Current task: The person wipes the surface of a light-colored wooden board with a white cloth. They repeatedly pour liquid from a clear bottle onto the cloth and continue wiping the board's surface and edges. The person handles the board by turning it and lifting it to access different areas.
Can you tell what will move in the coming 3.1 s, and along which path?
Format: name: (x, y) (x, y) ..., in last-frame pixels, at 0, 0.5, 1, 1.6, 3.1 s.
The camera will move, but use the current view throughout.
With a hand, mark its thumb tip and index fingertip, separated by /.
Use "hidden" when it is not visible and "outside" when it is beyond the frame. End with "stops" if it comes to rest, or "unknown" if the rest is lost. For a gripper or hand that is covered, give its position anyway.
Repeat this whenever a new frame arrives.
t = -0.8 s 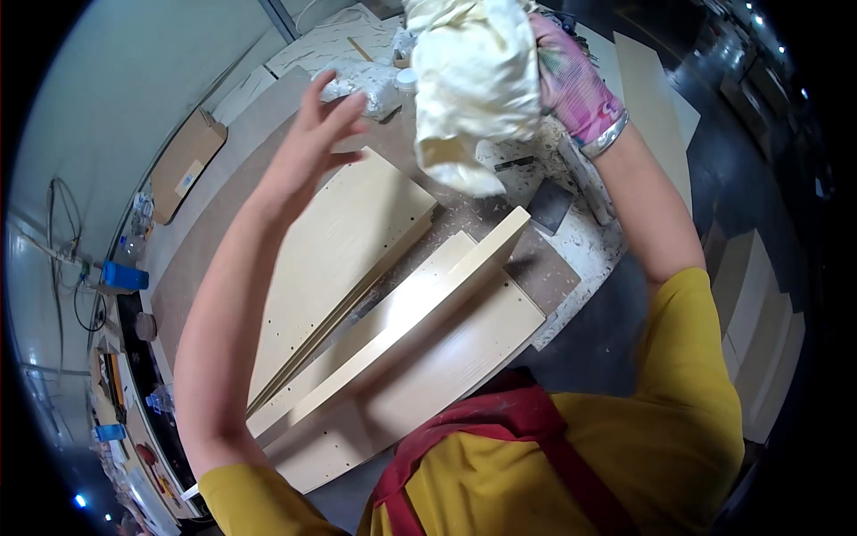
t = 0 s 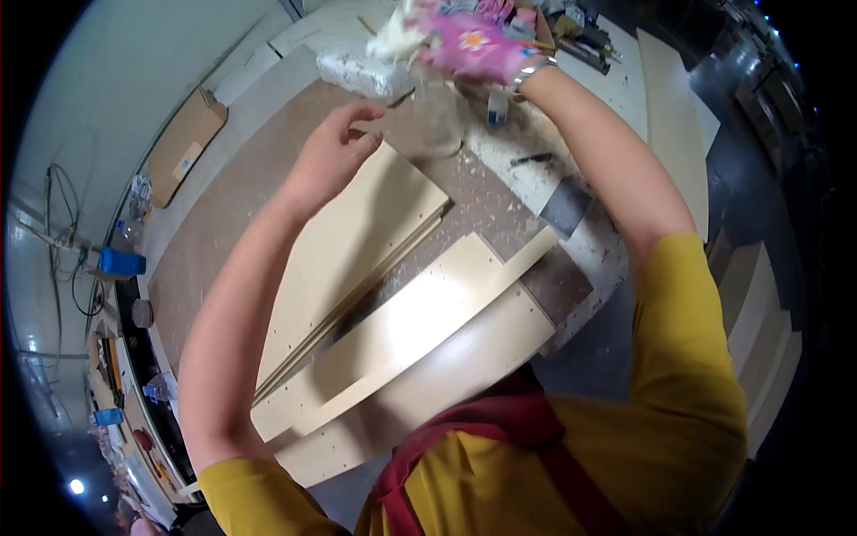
white cloth: (399, 36) (452, 98) (475, 146) (494, 192) (389, 282)
clear plastic bottle: (435, 118) (435, 118) (442, 157) (460, 163) (470, 183)
left hand: (374, 134)/(376, 114) (421, 140)/(379, 86) (387, 174)/(407, 116) (377, 163)/(426, 134) (283, 458)/(259, 434)
right hand: (419, 69)/(406, 38) (436, 75)/(424, 28) (513, 131)/(490, 124) (521, 180)/(508, 174) (471, 337)/(451, 307)

